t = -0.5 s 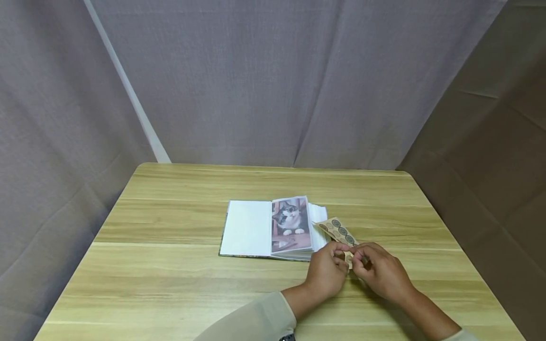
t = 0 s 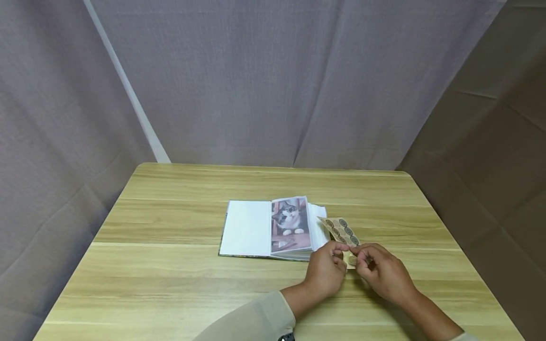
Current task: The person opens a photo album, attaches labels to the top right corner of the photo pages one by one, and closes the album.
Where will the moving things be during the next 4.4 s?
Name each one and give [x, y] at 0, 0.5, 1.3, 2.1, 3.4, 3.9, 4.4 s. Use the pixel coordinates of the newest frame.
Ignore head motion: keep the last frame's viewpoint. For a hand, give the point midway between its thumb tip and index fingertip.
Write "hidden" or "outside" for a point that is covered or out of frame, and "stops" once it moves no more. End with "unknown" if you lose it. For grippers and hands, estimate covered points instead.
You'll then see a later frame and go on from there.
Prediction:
sheet of round stickers: [343, 237] [347, 238] [355, 237] stops
round tan sticker: [352, 260] [355, 261] [357, 256] [354, 248] [343, 240] [340, 238] [332, 231]
left hand: [352, 256] [353, 257] [354, 256] [358, 275] [307, 248] [308, 258] [308, 262]
right hand: [368, 261] [371, 261] [372, 257] [368, 246] [357, 239] [354, 236] [346, 231]

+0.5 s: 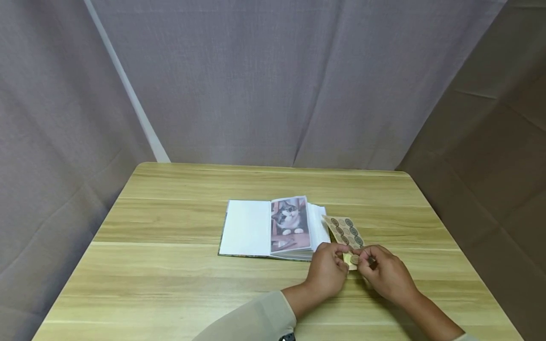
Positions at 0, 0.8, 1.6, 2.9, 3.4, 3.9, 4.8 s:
sheet of round stickers: [346, 238] [355, 237] stops
round tan sticker: [355, 260] [356, 256] [353, 248] [343, 240] [339, 238] [332, 231] [323, 219]
left hand: [353, 257] [354, 256] [358, 275] [306, 248] [307, 257] [308, 262] unknown
right hand: [370, 260] [371, 257] [367, 246] [357, 239] [353, 236] [346, 231] [337, 219]

